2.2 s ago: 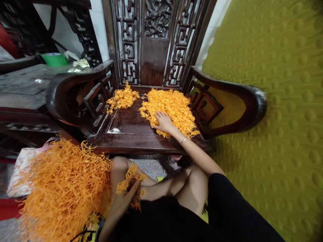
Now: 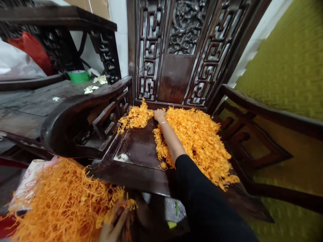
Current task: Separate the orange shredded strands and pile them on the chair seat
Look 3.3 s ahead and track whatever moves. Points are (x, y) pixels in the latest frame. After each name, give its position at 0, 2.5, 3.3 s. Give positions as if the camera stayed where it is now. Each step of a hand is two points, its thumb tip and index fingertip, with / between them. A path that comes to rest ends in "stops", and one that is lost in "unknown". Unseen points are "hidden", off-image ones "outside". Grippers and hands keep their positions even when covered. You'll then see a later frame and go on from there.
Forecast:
branching bunch of orange strands: hidden (130, 198) (129, 213)
right hand: (152, 116)/(155, 113) (158, 125)/(163, 124) (156, 129)/(160, 129)

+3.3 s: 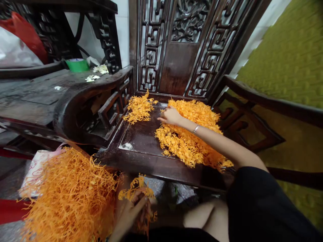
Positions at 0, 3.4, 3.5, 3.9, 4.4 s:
branching bunch of orange strands: (137, 194) (175, 230) (174, 231) (168, 227) (166, 224)
left hand: (146, 193)/(147, 194) outside outside (189, 241)/outside (189, 241)/outside

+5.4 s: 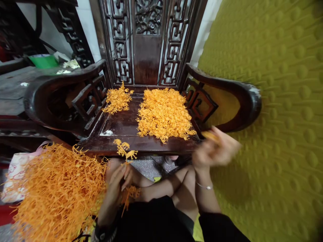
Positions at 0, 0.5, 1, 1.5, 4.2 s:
branching bunch of orange strands: (126, 156) (140, 160) (145, 166) (135, 168) hidden
left hand: (125, 164)/(125, 178) (148, 170)/(145, 183) (152, 181)/(146, 194) (138, 182)/(136, 198) unknown
right hand: (199, 133)/(201, 118) (160, 167)/(154, 153) (158, 162)/(158, 166) (195, 136)/(189, 136) (149, 190)/(152, 163)

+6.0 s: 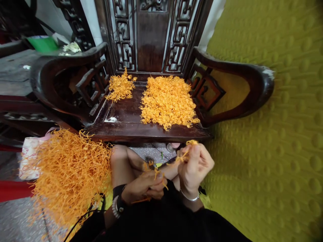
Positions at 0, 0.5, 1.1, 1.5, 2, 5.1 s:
branching bunch of orange strands: (153, 171) (139, 164) (147, 160) (147, 162) (140, 167) (160, 141)
small orange strand piece: (189, 146) (178, 118) hidden hidden hidden hidden
left hand: (161, 176)/(150, 189) (141, 174)/(133, 187) (149, 169)/(140, 182) (152, 172)/(142, 185) (141, 178)/(133, 192) (162, 154)/(162, 159)
right hand: (204, 140)/(193, 150) (178, 116)/(183, 113) (161, 151)/(154, 150) (156, 149)/(156, 150) (196, 129)/(192, 126) (171, 144)/(169, 139)

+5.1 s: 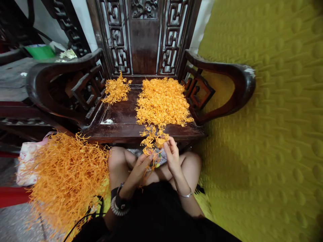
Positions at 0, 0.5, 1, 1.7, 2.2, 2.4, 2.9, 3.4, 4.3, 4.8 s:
branching bunch of orange strands: (153, 140) (158, 143) (151, 145) (156, 159) (140, 150) (142, 145) (139, 144) (148, 145) (145, 146) (150, 153)
left hand: (155, 152)/(155, 157) (156, 155)/(159, 156) (148, 156)/(151, 155) (156, 167)/(162, 182) (135, 158)/(139, 170) (137, 157)/(142, 170) (136, 154)/(141, 167) (144, 154)/(147, 168) (145, 160)/(149, 165) (152, 172)/(150, 186)
right hand: (163, 142)/(162, 137) (160, 144)/(170, 132) (163, 149)/(165, 148) (193, 144)/(194, 144) unknown

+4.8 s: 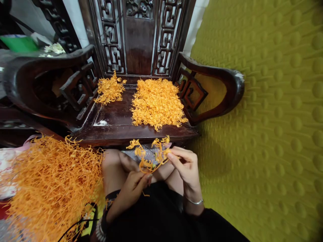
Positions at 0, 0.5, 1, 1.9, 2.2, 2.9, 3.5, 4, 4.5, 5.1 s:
branching bunch of orange strands: (149, 155) (141, 153) (132, 146) (162, 150) (160, 150) (144, 147) (136, 143) (133, 146) (140, 144) (147, 150)
small orange strand piece: hidden hidden hidden (200, 152) (195, 145) (264, 124) (186, 109) (176, 115) hidden hidden
left hand: (151, 173)/(149, 188) (137, 166)/(138, 177) (135, 158)/(139, 167) (156, 174)/(157, 191) (157, 171)/(156, 190) (138, 164)/(139, 180) (129, 160)/(131, 177) (130, 163)/(133, 180) (136, 159)/(138, 176) (147, 165)/(149, 178)
right hand: (167, 152)/(164, 154) (216, 121)/(211, 113) (157, 148)/(154, 139) (205, 146)/(202, 147) (199, 137)/(195, 141) (268, 122)/(262, 115) (188, 110)/(188, 105) (176, 120)/(171, 113) (157, 153)/(151, 146) (161, 134)/(148, 145)

